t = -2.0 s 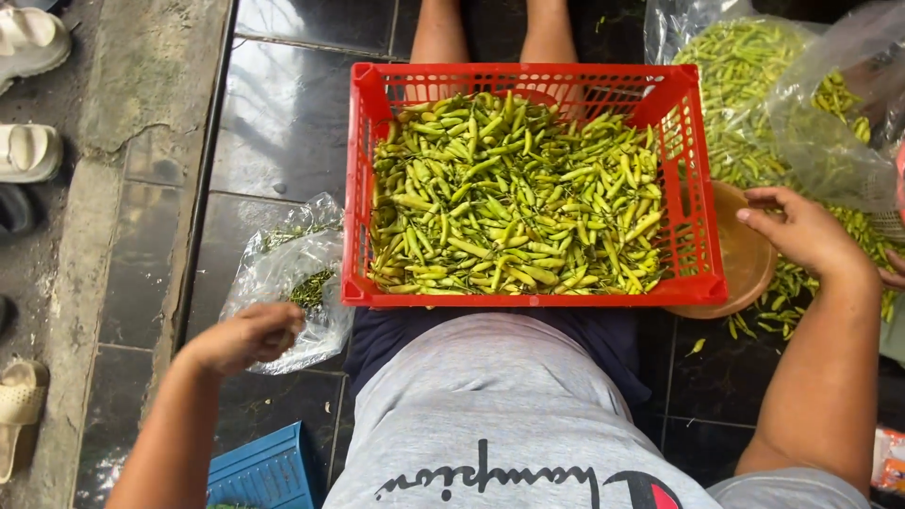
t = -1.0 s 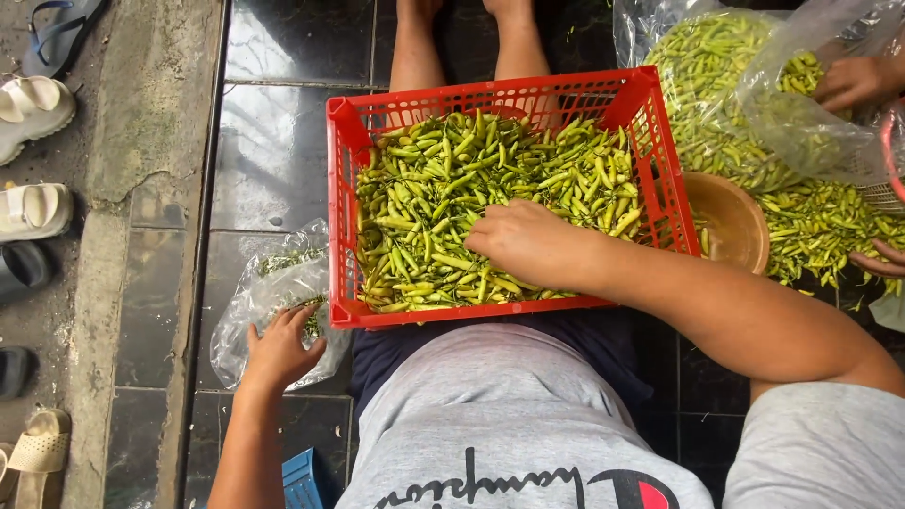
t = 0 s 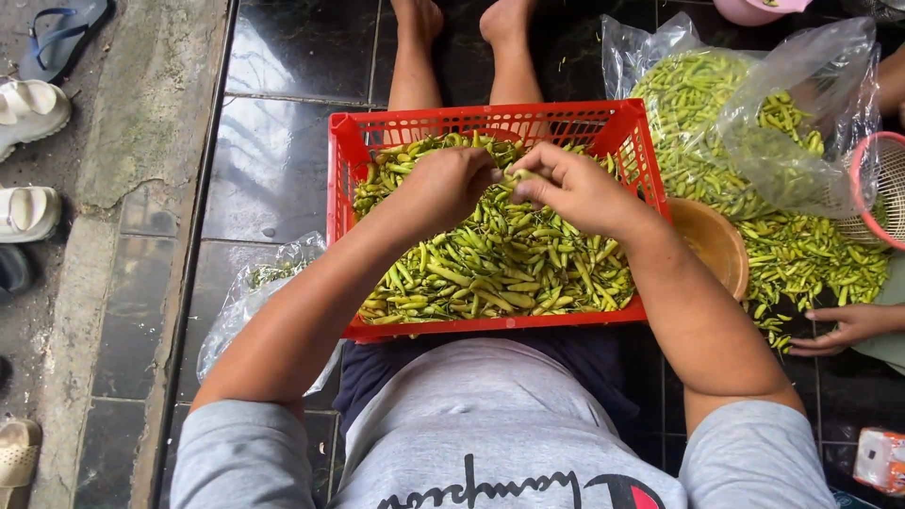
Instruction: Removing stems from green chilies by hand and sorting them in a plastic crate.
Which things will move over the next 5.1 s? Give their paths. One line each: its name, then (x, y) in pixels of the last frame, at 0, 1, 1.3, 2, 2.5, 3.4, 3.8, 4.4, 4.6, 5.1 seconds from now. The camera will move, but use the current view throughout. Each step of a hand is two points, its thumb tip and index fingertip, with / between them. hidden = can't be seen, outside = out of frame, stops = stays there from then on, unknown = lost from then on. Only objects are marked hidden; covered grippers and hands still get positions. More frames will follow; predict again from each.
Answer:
handful of green chilies: (515, 177) (515, 189) (511, 186) (517, 186) (515, 187) (543, 179) (546, 184) (536, 191) stops
left hand: (493, 175)/(488, 176) (497, 182)/(501, 209) (475, 175)/(492, 179) (500, 190)/(494, 195) (495, 182)/(493, 198) (480, 235)/(483, 230) (483, 203)/(481, 197) (488, 193)/(490, 191) (492, 191)/(495, 192) (465, 162)/(462, 179)
right hand: (518, 188)/(515, 180) (519, 193)/(509, 186) (518, 192)/(516, 177) (507, 196)/(511, 191) (517, 190)/(509, 183) (533, 166)/(523, 151) (518, 175)/(515, 167) (511, 182)/(505, 175) (513, 174)/(507, 177) (517, 159)/(522, 175)

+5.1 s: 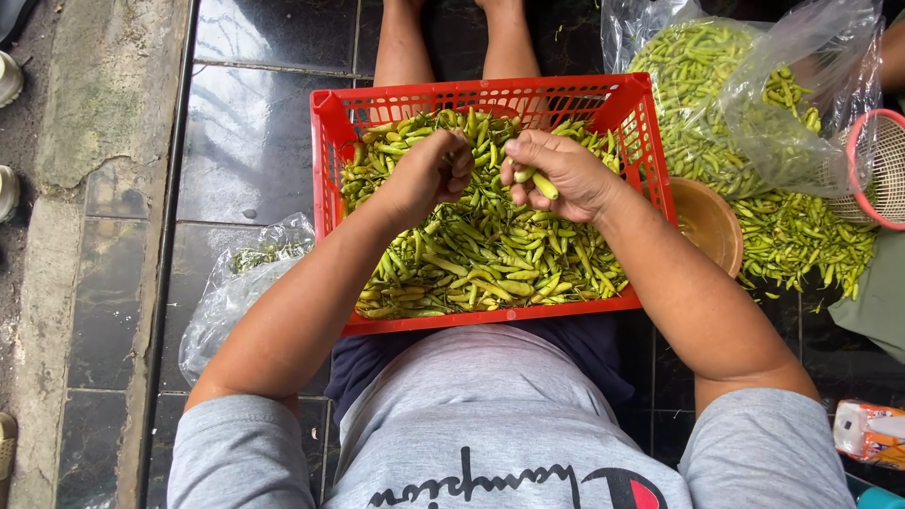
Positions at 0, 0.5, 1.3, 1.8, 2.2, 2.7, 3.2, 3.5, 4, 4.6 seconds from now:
handful of green chilies: (537, 181) (518, 183) (543, 181) (539, 196) (542, 186) (533, 186) (535, 185) (526, 166) (527, 163) (556, 174)
left hand: (460, 144)/(457, 163) (490, 160)/(479, 189) (500, 178)/(502, 184) (513, 203)/(507, 207) (492, 175)/(501, 178) (506, 190)/(496, 191) (494, 168)/(489, 161) (485, 154)/(481, 161) (489, 157)/(484, 167) (458, 156)/(472, 153)
right hand: (514, 141)/(519, 158) (494, 192)/(498, 184) (515, 142)/(517, 156) (505, 167)/(508, 183) (514, 147)/(517, 164) (511, 140)/(508, 163) (499, 164)/(494, 157) (497, 180)/(501, 163) (496, 179)/(498, 159) (531, 141)/(527, 132)

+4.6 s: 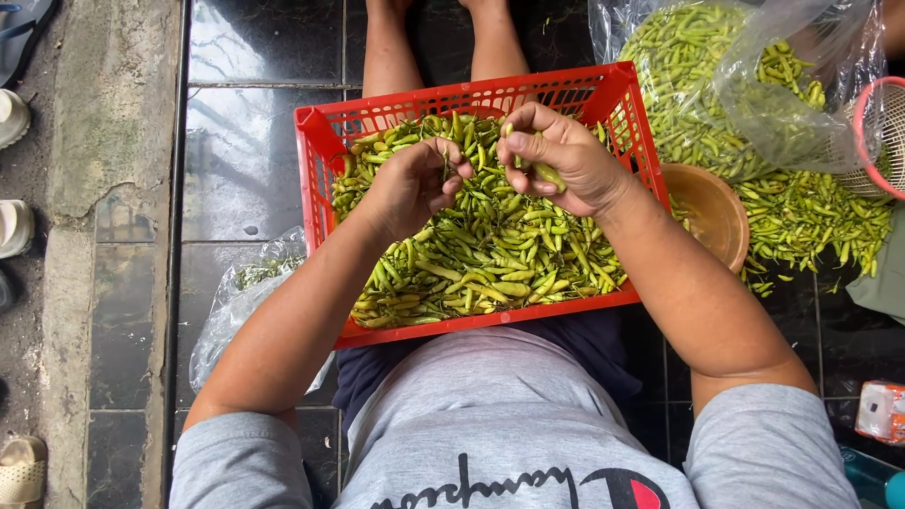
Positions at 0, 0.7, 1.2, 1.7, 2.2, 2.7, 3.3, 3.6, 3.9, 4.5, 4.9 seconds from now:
handful of green chilies: (540, 170) (519, 166) (519, 177) (519, 168) (521, 169) (516, 172) (516, 169) (520, 168) (523, 169) (531, 189) (536, 175)
left hand: (442, 157)/(457, 153) (495, 234)/(483, 229) (475, 185)/(474, 195) (479, 185)/(476, 184) (476, 173)/(481, 177) (467, 177)/(476, 178) (466, 151)/(467, 152) (465, 157)/(468, 154) (473, 172)/(474, 167) (481, 198)/(482, 203) (474, 171)/(481, 186)
right hand: (512, 138)/(509, 129) (497, 170)/(495, 160) (503, 158)/(500, 173) (488, 193)/(491, 177) (498, 180)/(497, 172) (508, 184)/(510, 173) (480, 189)/(486, 160) (489, 181)/(487, 162) (497, 179)/(491, 165) (509, 208)/(503, 201) (513, 190)/(504, 183)

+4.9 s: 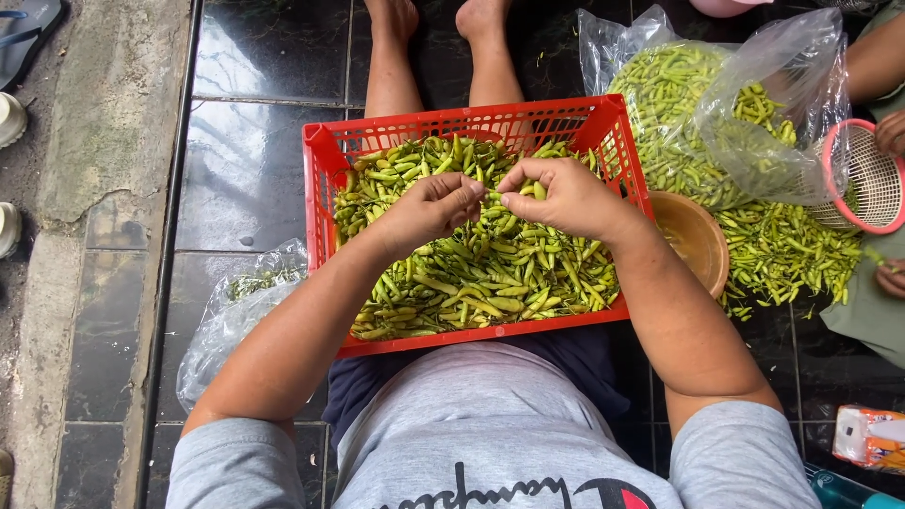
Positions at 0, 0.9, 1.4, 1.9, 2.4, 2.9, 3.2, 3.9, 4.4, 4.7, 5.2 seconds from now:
handful of green chilies: (534, 191) (526, 197) (525, 197) (528, 193) (525, 199) (522, 205) (562, 191) hidden hidden hidden hidden
left hand: (476, 184)/(481, 199) (477, 210)/(476, 205) (481, 209)/(479, 205) (476, 196)/(480, 200) (476, 206)/(480, 214) (477, 212)/(479, 220) (465, 195)/(464, 204) (437, 156)/(441, 170) (408, 141)/(417, 146) (416, 145)/(431, 148) (418, 147)/(437, 150)
right hand: (512, 204)/(504, 197) (505, 213)/(500, 205) (503, 210)/(500, 202) (505, 207)/(500, 196) (504, 211)/(500, 200) (504, 220)/(500, 212) (537, 209)/(534, 194) (713, 211)/(713, 199) (417, 293)/(395, 277) (431, 306)/(384, 274) (433, 310)/(390, 259)

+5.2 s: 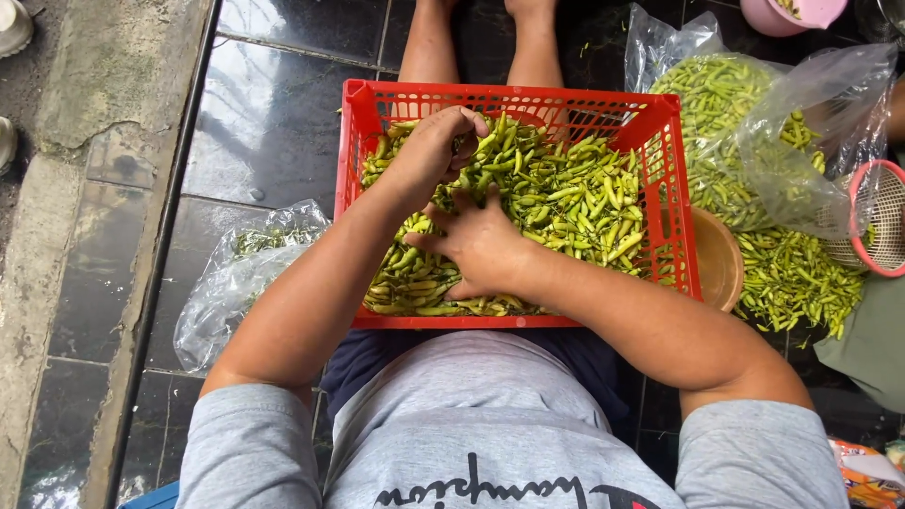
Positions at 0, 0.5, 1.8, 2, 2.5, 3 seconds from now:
long green chili: hidden hidden hidden (528, 173) (551, 144) (548, 153)
left hand: (466, 123)/(484, 129) (467, 125)/(486, 132) (509, 134)/(511, 151) (497, 149)/(496, 166) (547, 184)/(528, 189) (536, 183)/(534, 194)
right hand: (451, 293)/(413, 235) (489, 255)/(470, 217) (508, 210)/(500, 201) (534, 191)/(526, 178) (546, 152)/(546, 139) (547, 161)/(547, 142)

